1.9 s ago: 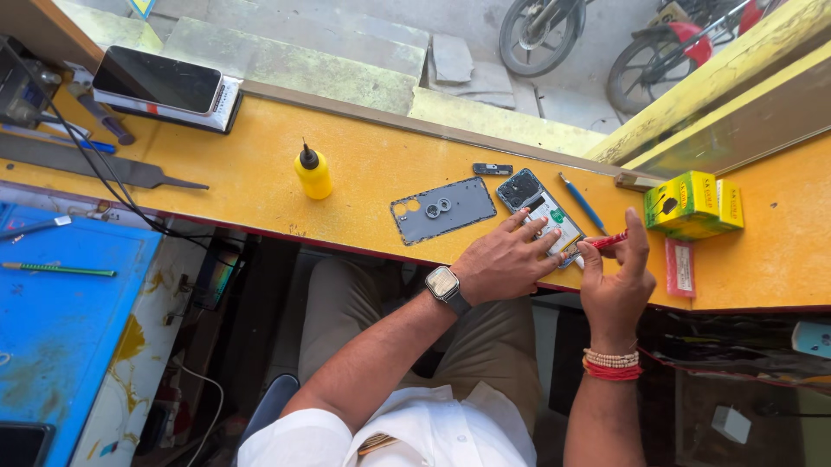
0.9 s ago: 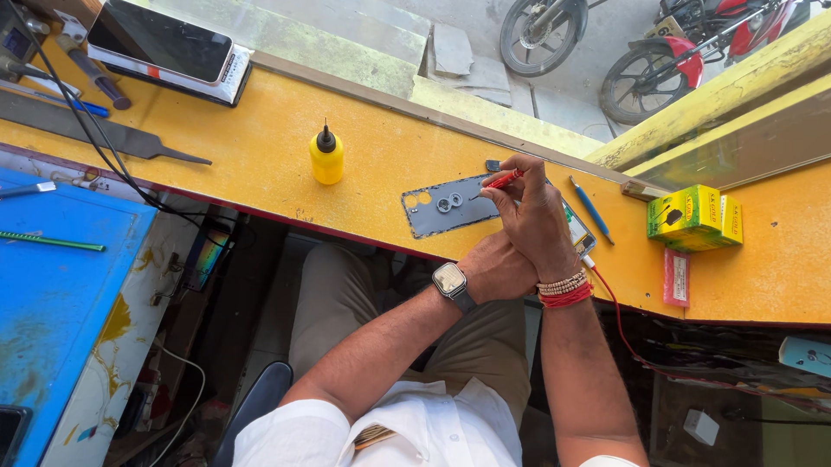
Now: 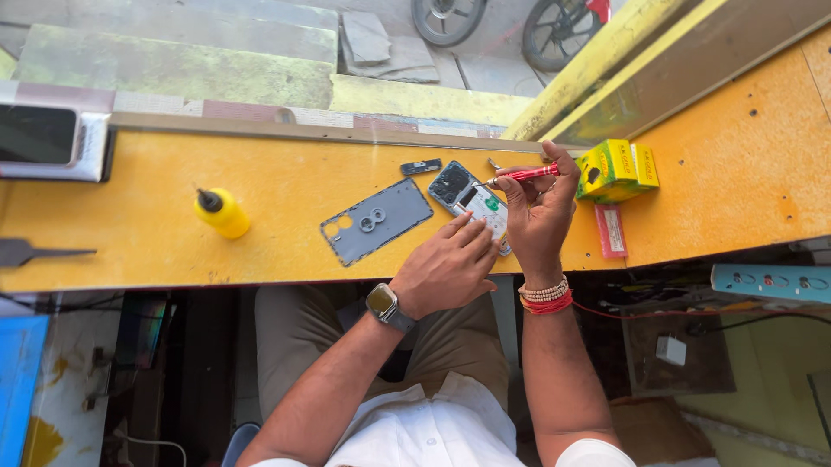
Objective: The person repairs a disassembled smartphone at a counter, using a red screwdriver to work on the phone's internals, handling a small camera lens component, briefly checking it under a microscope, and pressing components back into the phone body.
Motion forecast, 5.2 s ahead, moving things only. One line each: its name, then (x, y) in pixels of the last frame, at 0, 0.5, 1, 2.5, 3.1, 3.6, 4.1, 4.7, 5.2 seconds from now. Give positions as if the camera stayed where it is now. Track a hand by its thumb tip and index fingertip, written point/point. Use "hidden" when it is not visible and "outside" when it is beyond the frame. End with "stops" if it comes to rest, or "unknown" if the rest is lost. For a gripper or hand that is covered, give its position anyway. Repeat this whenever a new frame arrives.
red precision screwdriver: (522, 175) (507, 180) (507, 187) (500, 190) (480, 195) (479, 195) (464, 195) (454, 190) (454, 190)
opened smartphone: (470, 201) (463, 206) (469, 219) (465, 217) (456, 213) stops
left hand: (490, 294)/(493, 242) (489, 300)/(483, 234) (484, 302)/(484, 243) (482, 297)/(478, 248) (484, 289)/(475, 259) (482, 288)/(472, 264) (482, 294)/(472, 262) (478, 277)/(487, 261) (479, 276)/(488, 262)
right hand: (500, 178)/(544, 145) (491, 182)/(532, 149) (488, 189)/(531, 156) (483, 192)/(522, 161) (463, 200)/(495, 164) (463, 201)/(494, 164) (462, 199)/(474, 158) (451, 188)/(455, 150) (454, 184)/(455, 149)

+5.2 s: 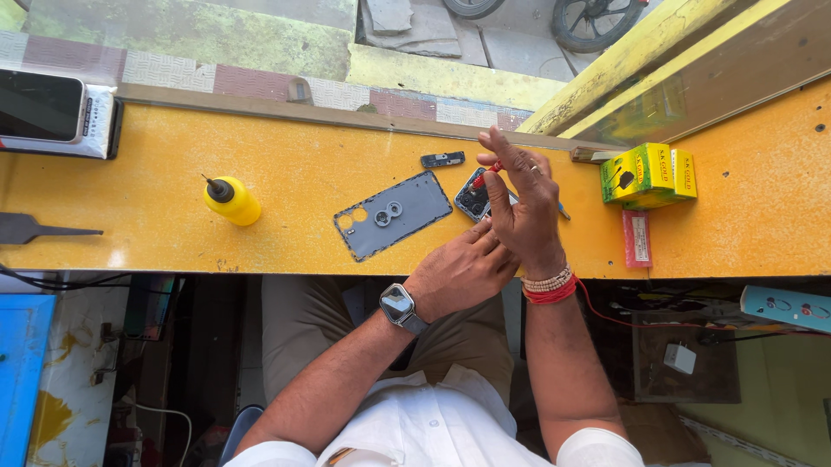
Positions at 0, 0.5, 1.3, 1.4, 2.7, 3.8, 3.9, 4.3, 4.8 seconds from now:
red precision screwdriver: (483, 178) (487, 173) (601, 189) (648, 232) (470, 160) (551, 191) (584, 215) (596, 247) (581, 240)
opened smartphone: (479, 201) (476, 199) (509, 221) (509, 223) (507, 220) (507, 220) (507, 220) (507, 220) (499, 218)
left hand: (498, 268)/(509, 254) (496, 266)/(505, 256) (500, 291)/(510, 245) (505, 289)/(502, 238) (364, 337)/(337, 301) (365, 338)/(343, 307) (363, 342)/(344, 308) (431, 353)/(427, 339) (513, 305)/(526, 243)
right hand: (483, 171)/(489, 135) (469, 177)/(487, 134) (582, 191)/(633, 166) (638, 228)/(704, 218) (461, 162)/(474, 140) (538, 195)/(590, 165) (571, 214)/(625, 193) (585, 245)/(636, 231) (570, 239)/(618, 220)

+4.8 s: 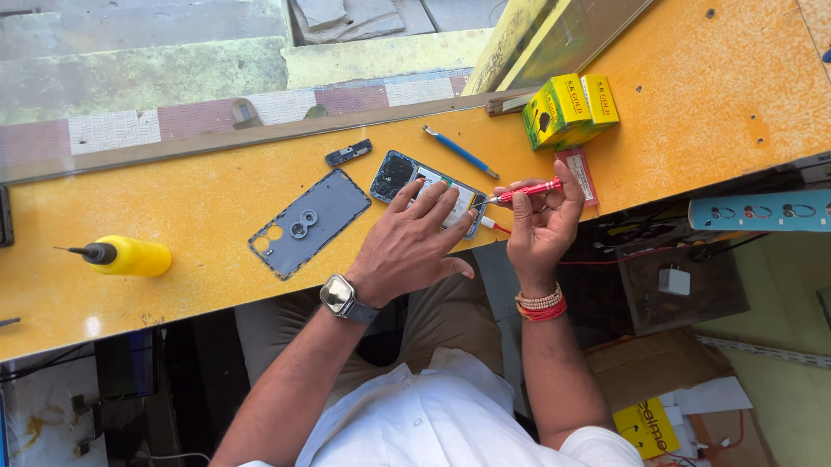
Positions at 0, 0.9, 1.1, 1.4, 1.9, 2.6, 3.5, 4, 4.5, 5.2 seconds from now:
red precision screwdriver: (527, 192) (524, 194) (524, 194) (521, 194) (508, 200) (501, 185) (508, 179) (506, 176) (506, 173) (510, 152)
opened smartphone: (428, 193) (430, 194) (430, 194) (430, 193) (430, 193) (434, 187) (438, 184) (438, 184) (438, 179) (441, 178)
left hand: (473, 275)/(471, 210) (474, 279)/(470, 214) (474, 279)/(470, 214) (474, 279)/(470, 214) (474, 278)/(471, 213) (479, 270)/(477, 206) (469, 257)/(468, 196) (462, 253)/(471, 196) (465, 245)/(472, 189) (469, 232)/(475, 192)
right hand: (517, 193)/(558, 162) (516, 194)/(554, 163) (515, 194)/(553, 163) (514, 195)/(552, 165) (501, 202)/(526, 169) (502, 178)/(514, 139) (492, 179)/(516, 132) (497, 175)/(513, 134) (497, 175)/(518, 131) (485, 155)/(519, 121)

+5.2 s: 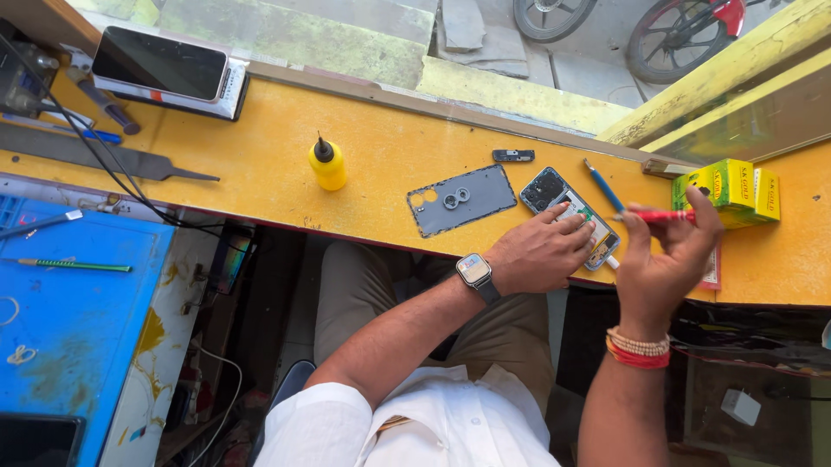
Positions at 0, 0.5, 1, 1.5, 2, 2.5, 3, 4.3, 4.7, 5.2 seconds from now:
red precision screwdriver: (653, 217) (530, 151) (525, 151) (551, 158) (689, 243) (684, 273) (657, 274) (650, 273) (639, 253) (642, 248)
opened smartphone: (569, 215) (599, 224) (600, 222) (537, 196) (573, 220) (581, 227) (569, 225) (566, 226) (567, 224) (571, 221)
left hand: (568, 275)/(589, 241) (587, 274)/(597, 248) (581, 279)/(594, 249) (581, 268)/(604, 242) (566, 301)/(596, 238) (578, 315)/(601, 257) (568, 312)/(588, 260) (566, 313)/(588, 259) (566, 313)/(592, 258) (568, 309)/(590, 253)
right hand: (623, 211)/(676, 192) (516, 158)/(541, 125) (511, 159)/(535, 129) (541, 165)/(570, 138) (667, 239)/(723, 233) (667, 269)/(723, 265) (638, 271)/(688, 262) (631, 269)/(683, 253) (631, 251)/(665, 216) (647, 247)/(674, 216)

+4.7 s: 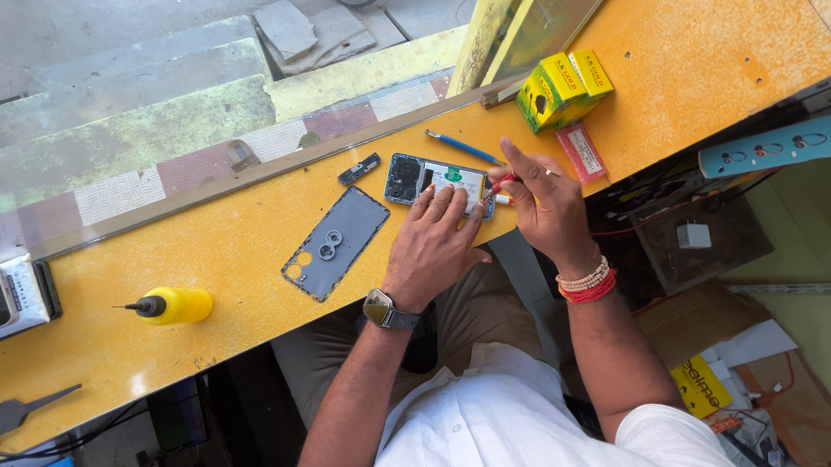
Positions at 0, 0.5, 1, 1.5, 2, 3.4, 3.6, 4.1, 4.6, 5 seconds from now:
red precision screwdriver: (503, 183) (498, 180) (497, 180) (512, 178) (500, 179) (528, 131) (494, 129) (498, 138) stops
opened smartphone: (440, 185) (442, 181) (441, 180) (440, 182) (439, 181) (432, 176) (429, 176) (415, 170) (480, 135) (496, 139)
red charging cable: (508, 201) (508, 201) (508, 201) (508, 201) (508, 201) (508, 201) (508, 201) (508, 201) (532, 235) (530, 244)
left hand: (489, 263)/(479, 203) (489, 258)/(475, 199) (484, 256)/(474, 197) (481, 256)/(475, 199) (480, 254)/(475, 198) (477, 248)/(460, 195) (476, 241)/(458, 208) (428, 344)/(417, 335) (415, 338)/(405, 326) (417, 341)/(407, 329)
right hand: (500, 180)/(503, 137) (505, 174)/(508, 133) (500, 170)/(506, 130) (491, 182)/(507, 138) (493, 169)/(498, 133) (513, 124)/(526, 122) (499, 131)/(506, 129) (423, 201)/(420, 142) (497, 138)/(464, 111) (530, 128)/(466, 127)

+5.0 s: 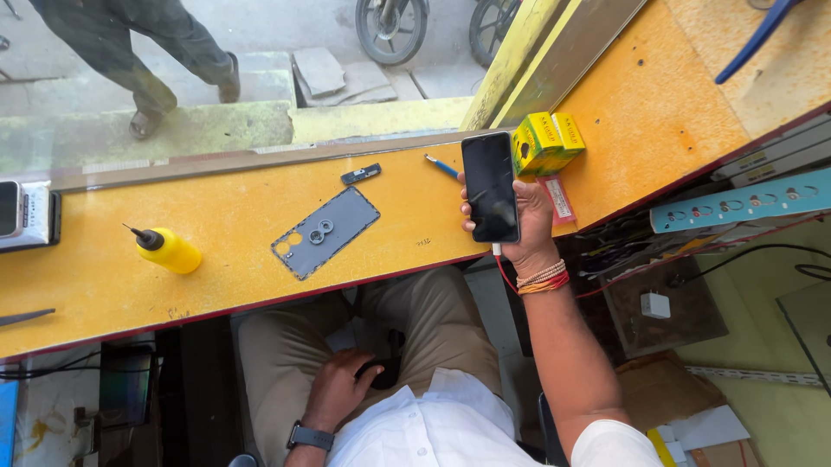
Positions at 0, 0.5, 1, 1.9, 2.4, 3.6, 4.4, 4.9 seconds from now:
opened smartphone: (491, 187) (489, 194) (487, 195) (434, 205) (429, 205) (428, 215) stops
double-ring camera lens piece: (321, 231) (321, 231) (321, 231) (321, 231) (321, 231) (388, 267) (400, 275) (400, 282)
red charging cable: (505, 275) (510, 282) (512, 283) hidden hidden (523, 273) stops
left hand: (384, 365)/(377, 352) (384, 375)/(376, 362) (384, 377)/(376, 363) (386, 368)/(377, 357) (332, 311)/(317, 308) (373, 265)/(383, 267) (377, 276)/(388, 279) (381, 285)/(386, 290)
right hand: (521, 181)/(467, 172) (521, 187)/(464, 181) (519, 187)/(463, 183) (440, 234)/(447, 182) (429, 232)/(442, 182) (402, 270)/(413, 251) (409, 284)/(416, 266) (408, 291)/(415, 272)

